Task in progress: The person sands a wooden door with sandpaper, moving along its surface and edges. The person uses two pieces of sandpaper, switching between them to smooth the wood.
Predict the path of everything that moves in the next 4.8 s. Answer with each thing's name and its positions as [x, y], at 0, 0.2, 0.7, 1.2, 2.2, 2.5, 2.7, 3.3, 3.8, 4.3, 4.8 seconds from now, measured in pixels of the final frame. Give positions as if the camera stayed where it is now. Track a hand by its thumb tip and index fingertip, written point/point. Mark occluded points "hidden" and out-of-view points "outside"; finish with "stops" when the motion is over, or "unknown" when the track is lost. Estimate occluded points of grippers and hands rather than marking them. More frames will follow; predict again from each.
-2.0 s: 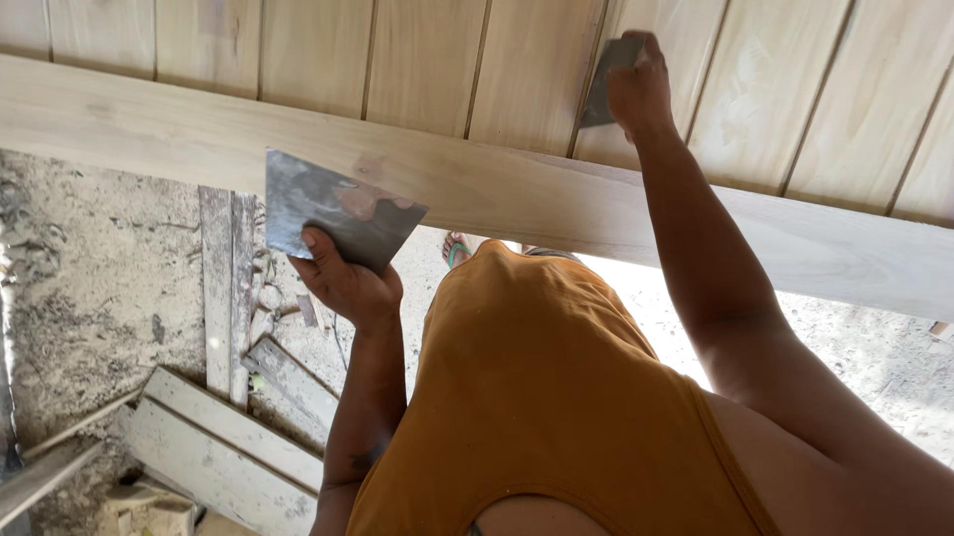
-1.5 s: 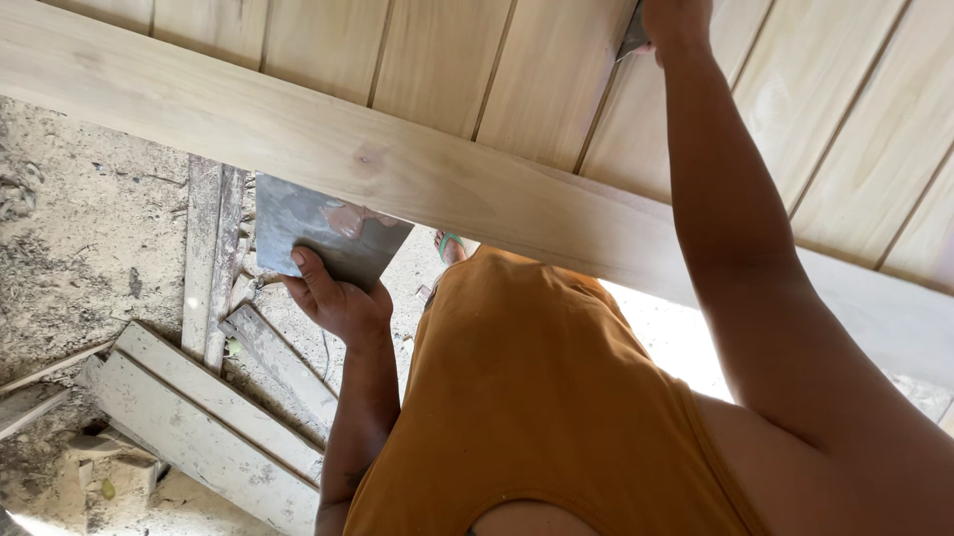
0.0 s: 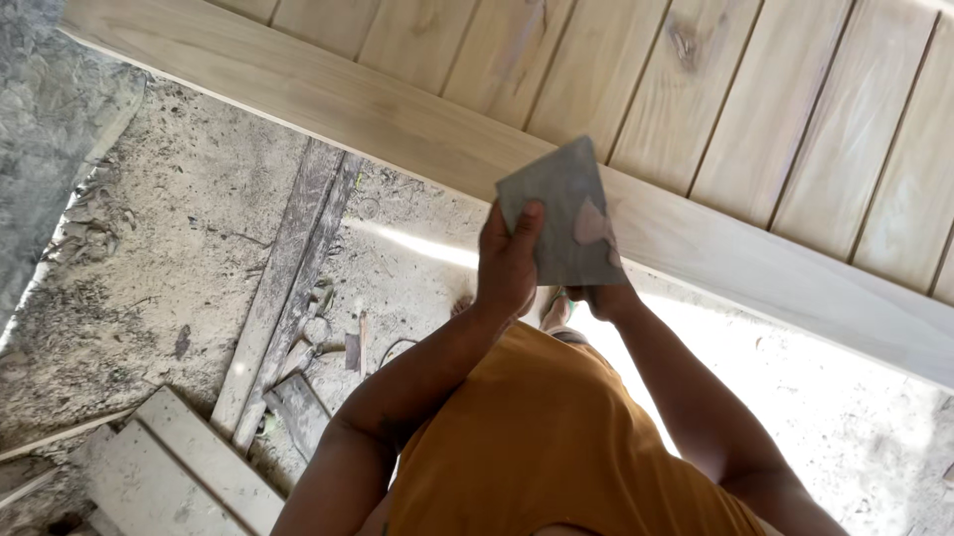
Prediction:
large gray metal scraper with pink putty: [563, 217] [602, 269] [486, 179] [392, 52] [305, 71] [318, 74] [293, 75] [281, 85] [288, 71] [284, 66] [312, 66]
small dark gray metal scraper: hidden [667, 234] [562, 218] [538, 142] [547, 37] [525, 43] [579, 18] [578, 13] [511, 93] [517, 87] [523, 80]
left hand: [531, 209]/[542, 194] [573, 242]/[585, 229] [463, 175]/[476, 174] [373, 66]/[383, 60] [278, 63]/[306, 55] [295, 70]/[317, 67] [271, 64]/[306, 54] [258, 73]/[289, 65] [264, 57]/[297, 51] [259, 52]/[296, 48] [284, 59]/[307, 53]
right hand: [593, 217]/[563, 219] [682, 185]/[593, 182] [577, 231]/[566, 216] [540, 153]/[531, 140] [549, 27]/[551, 7] [526, 35]/[528, 6] [580, 14]/outside [582, 11]/[586, 16] [522, 108]/[514, 90] outside [534, 91]/[525, 86]

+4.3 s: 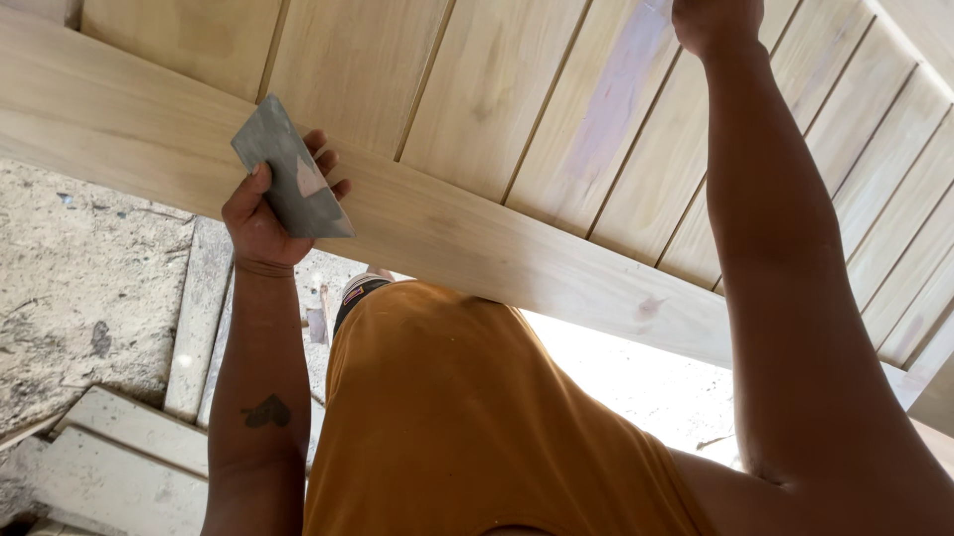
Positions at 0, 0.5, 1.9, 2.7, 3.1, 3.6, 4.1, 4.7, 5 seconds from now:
large gray metal scraper with pink putty: [289, 171] [326, 162] [675, 176] [547, 215] [527, 232] [502, 222] [308, 250] [78, 299] outside
small dark gray metal scraper: [574, 171] [581, 162] [724, 226] [735, 191] [719, 199] [698, 208] [431, 258] [306, 308] [105, 234]
left hand: [256, 167]/[294, 127] [288, 160]/[313, 137] [660, 185]/[652, 154] [536, 215]/[529, 195] [517, 236]/[508, 214] [478, 231]/[483, 201] [265, 263]/[272, 225] [6, 320]/[41, 263] outside
right hand: outside/[699, 4] [593, 181]/[581, 167] [754, 228]/[719, 225] [739, 202]/[727, 194] [739, 114]/[747, 117] [720, 219]/[700, 203] [445, 283]/[406, 269] [240, 232]/[238, 202] [112, 214]/[69, 230]

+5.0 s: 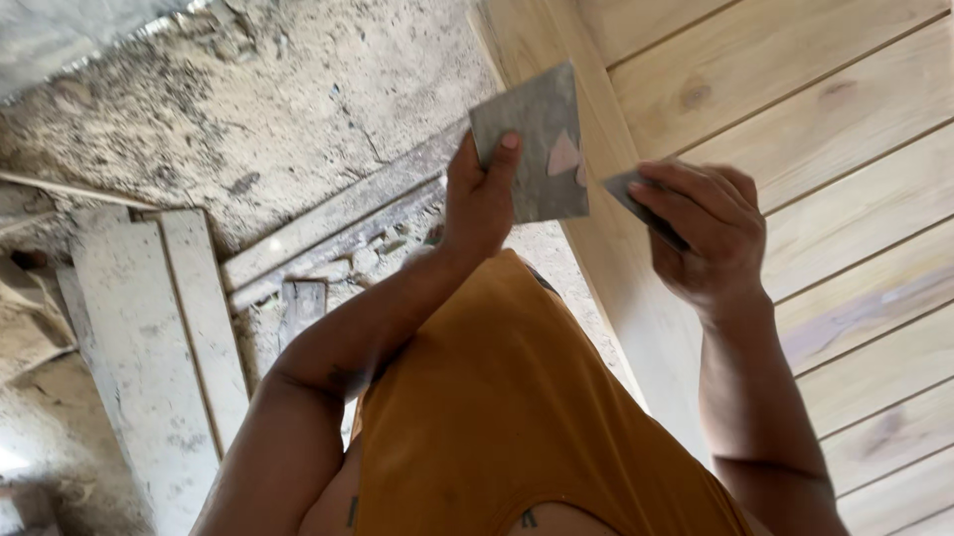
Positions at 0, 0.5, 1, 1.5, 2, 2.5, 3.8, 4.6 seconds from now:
large gray metal scraper with pink putty: [534, 146] [422, 116] [318, 239] [331, 208] [348, 201] [375, 223] [595, 510] outside
small dark gray metal scraper: [644, 205] [593, 105] [526, 8] [545, 96] [582, 133] [488, 51] outside outside
left hand: [514, 139]/[522, 133] [399, 124]/[410, 123] [298, 250]/[299, 237] [307, 214]/[320, 206] [324, 206]/[330, 194] [348, 228]/[345, 202] [604, 492]/[619, 474] outside
right hand: [650, 198]/[643, 193] [589, 104]/[571, 105] [540, 3]/outside [566, 101]/[548, 92] [583, 133]/[567, 132] [535, 2]/outside outside/[668, 506] outside

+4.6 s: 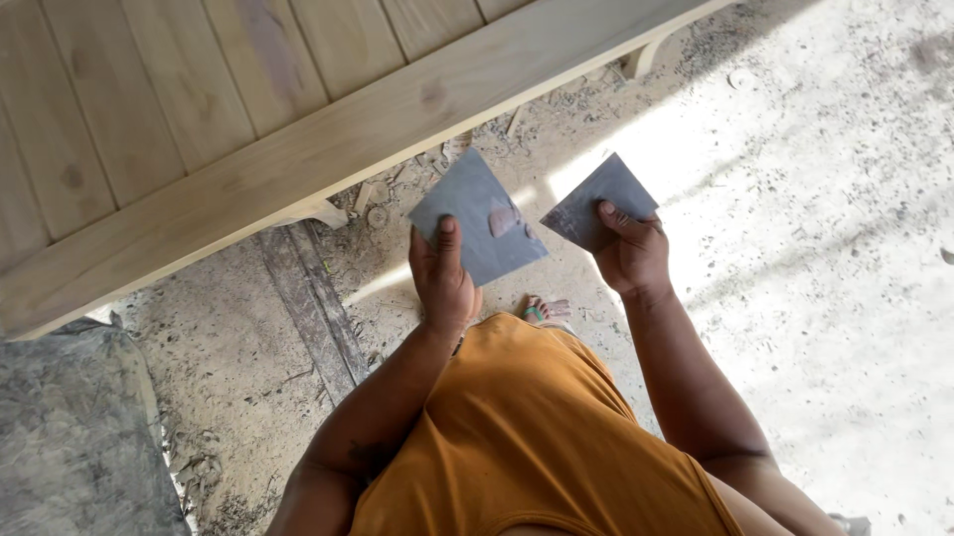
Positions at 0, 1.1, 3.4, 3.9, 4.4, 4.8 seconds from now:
large gray metal scraper with pink putty: [475, 219] [665, 174] [329, 189] [335, 193] [306, 163] [251, 88]
small dark gray metal scraper: [599, 205] [746, 208] hidden hidden outside [264, 38]
left hand: [448, 227]/[450, 203] [635, 159]/[643, 142] [311, 202]/[315, 198] [320, 205]/[324, 200] [293, 176]/[292, 168] [238, 109]/[249, 104]
right hand: [608, 206]/[609, 184] [737, 212]/[739, 190] unknown

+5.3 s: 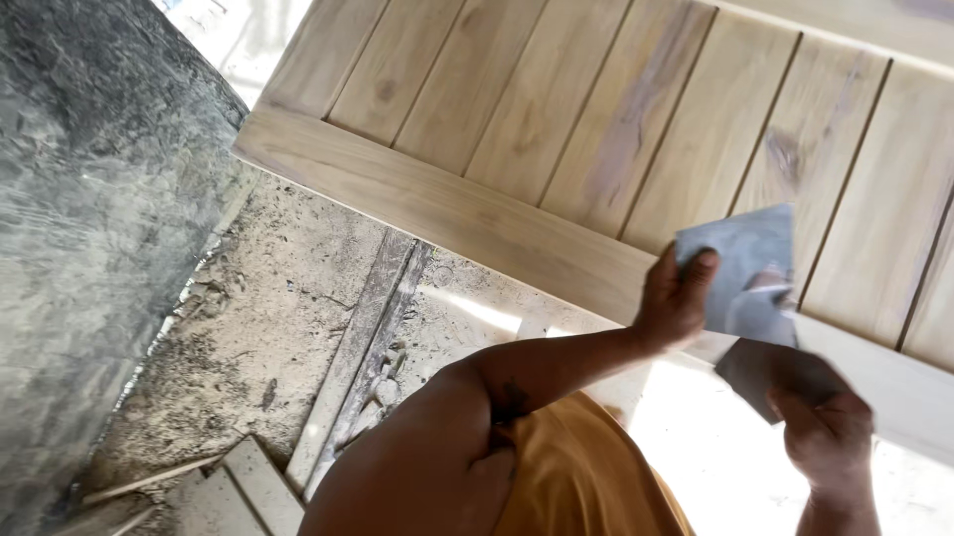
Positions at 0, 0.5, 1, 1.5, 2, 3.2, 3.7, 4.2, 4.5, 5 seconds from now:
large gray metal scraper with pink putty: [741, 274] outside outside outside outside outside outside outside outside outside
small dark gray metal scraper: [772, 377] outside outside outside outside outside outside outside outside outside
left hand: [710, 263]/[713, 269] outside outside outside outside outside outside outside outside outside
right hand: [783, 393]/[783, 367] outside outside outside outside outside outside outside outside outside

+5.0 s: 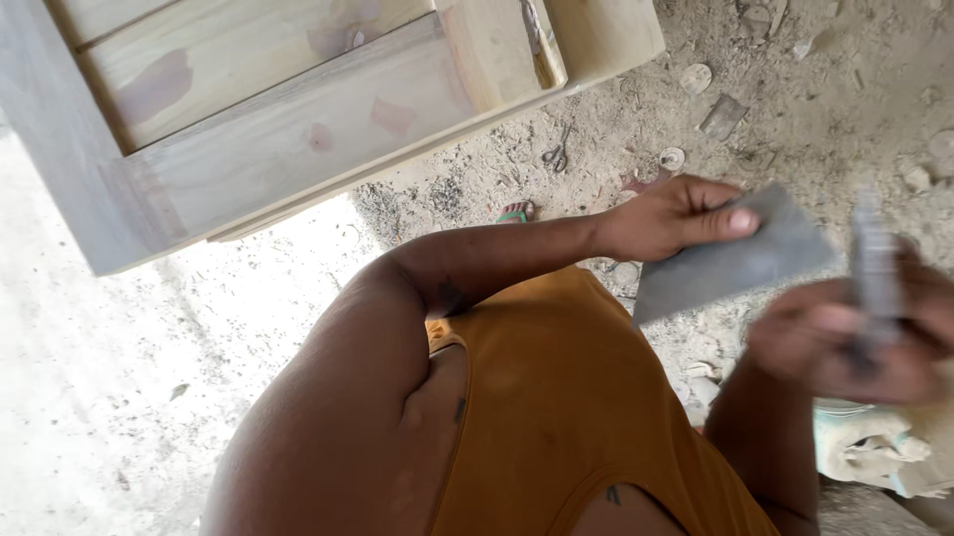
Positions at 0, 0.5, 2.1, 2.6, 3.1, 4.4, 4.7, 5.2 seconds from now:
large gray metal scraper with pink putty: [730, 259] [862, 131] [486, 18] hidden hidden outside outside outside
small dark gray metal scraper: [873, 275] outside outside [639, 11] outside outside outside outside
left hand: [741, 212]/[745, 245] [836, 109]/[839, 91] [452, 40]/[444, 43] unknown
right hand: [807, 329]/[843, 340] outside outside [654, 4]/[634, 6] outside outside outside outside

